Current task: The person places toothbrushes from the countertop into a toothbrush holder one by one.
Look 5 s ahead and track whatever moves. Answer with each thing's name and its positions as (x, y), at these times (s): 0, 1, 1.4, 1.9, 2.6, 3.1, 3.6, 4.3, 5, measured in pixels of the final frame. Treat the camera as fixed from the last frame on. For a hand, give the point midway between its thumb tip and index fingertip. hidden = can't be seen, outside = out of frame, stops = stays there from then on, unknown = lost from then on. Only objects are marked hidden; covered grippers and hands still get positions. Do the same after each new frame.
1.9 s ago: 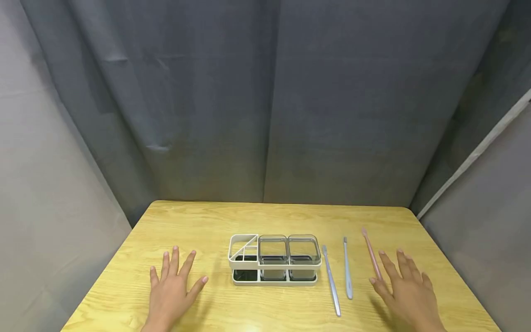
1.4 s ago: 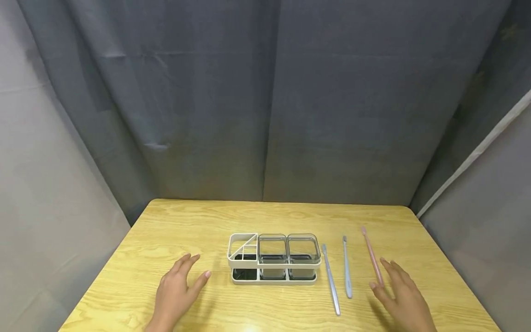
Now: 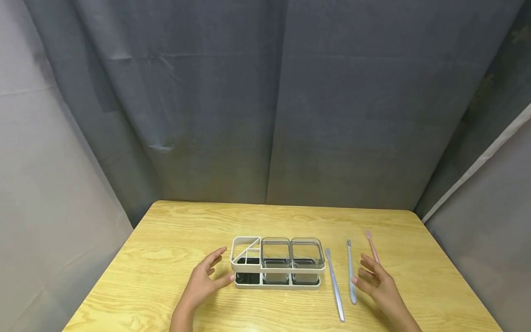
light blue toothbrush: (351, 272) (351, 272) (351, 272) (351, 272) (351, 271) (355, 271) (359, 271) (359, 268) (353, 260)
left hand: (239, 258) (245, 250) stops
right hand: (363, 262) (357, 260) (356, 260) (355, 262) (356, 263) (359, 264) (362, 264) (362, 259) (354, 252)

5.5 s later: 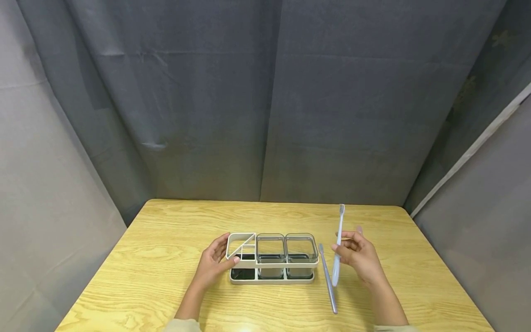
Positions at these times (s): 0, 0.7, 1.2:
light blue toothbrush: (339, 244) (322, 236) (308, 229)
right hand: (340, 238) (325, 232) (312, 226)

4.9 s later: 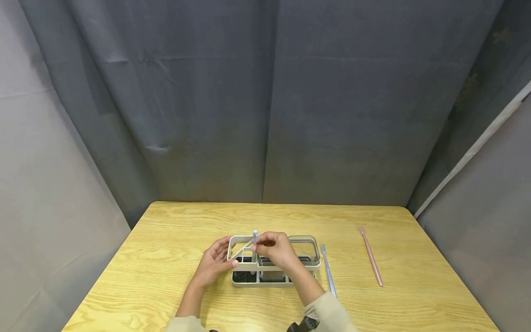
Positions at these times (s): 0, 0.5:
right hand: (262, 244) (277, 237)

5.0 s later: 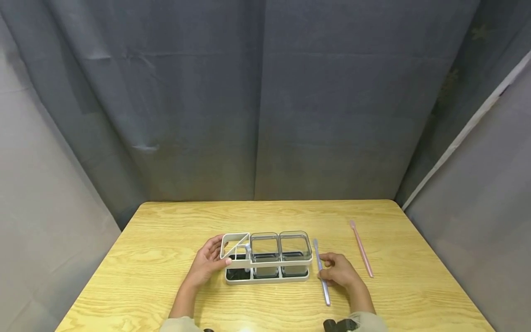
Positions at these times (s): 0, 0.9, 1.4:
lavender-blue toothbrush: (321, 272) (328, 263) (327, 255)
right hand: (326, 263) (334, 255) (332, 247)

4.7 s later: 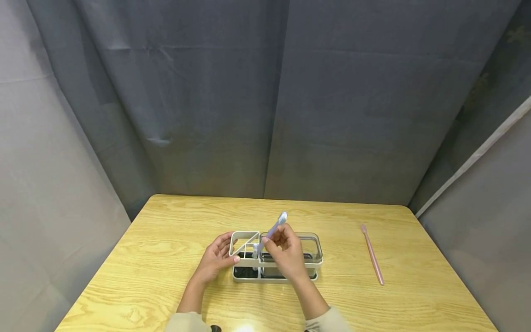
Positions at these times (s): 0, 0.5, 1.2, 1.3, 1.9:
lavender-blue toothbrush: (270, 234) (262, 234) (257, 241) stops
right hand: (276, 235) (268, 234) (265, 239) stops

